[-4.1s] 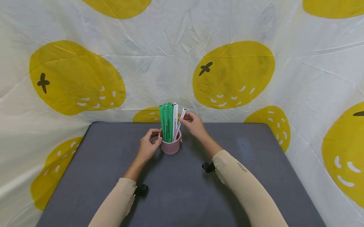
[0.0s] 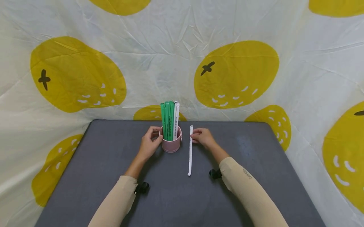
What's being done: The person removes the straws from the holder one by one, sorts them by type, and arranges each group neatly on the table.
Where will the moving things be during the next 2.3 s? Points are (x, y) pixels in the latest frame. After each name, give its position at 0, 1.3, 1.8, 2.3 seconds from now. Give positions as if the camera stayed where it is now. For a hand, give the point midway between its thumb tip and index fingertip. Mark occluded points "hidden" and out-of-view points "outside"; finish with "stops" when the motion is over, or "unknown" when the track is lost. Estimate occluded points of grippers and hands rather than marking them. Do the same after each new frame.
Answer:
right hand: (194, 135) (193, 140) (193, 138) (191, 128)

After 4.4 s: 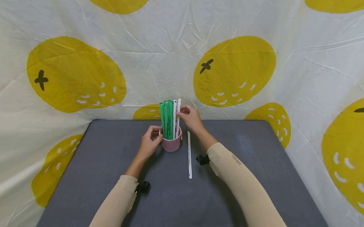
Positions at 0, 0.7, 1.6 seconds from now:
white paper-wrapped straw: (178, 120) (183, 112) (199, 111)
right hand: (180, 112) (187, 102) (205, 97)

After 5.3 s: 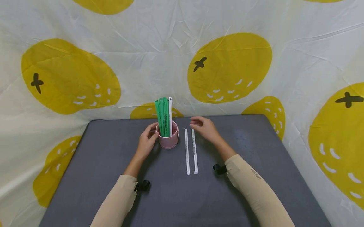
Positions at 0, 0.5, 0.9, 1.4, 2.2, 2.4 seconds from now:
white paper-wrapped straw: (171, 119) (171, 119) (171, 118) (172, 117) (182, 103) (185, 101)
right hand: (194, 123) (178, 110) (173, 109) (175, 108) (188, 92) (192, 89)

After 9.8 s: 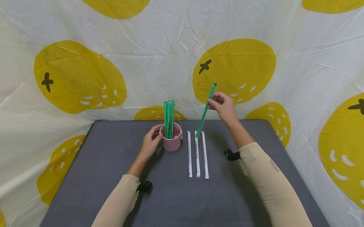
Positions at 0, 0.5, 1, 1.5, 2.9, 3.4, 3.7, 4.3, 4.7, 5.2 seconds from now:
green paper-wrapped straw: (206, 110) (213, 123) (214, 140) (210, 150) (206, 158) stops
right hand: (212, 99) (218, 110) (217, 126) (215, 138) (211, 132) (195, 121) (184, 117) (175, 115) (175, 116) (177, 114)

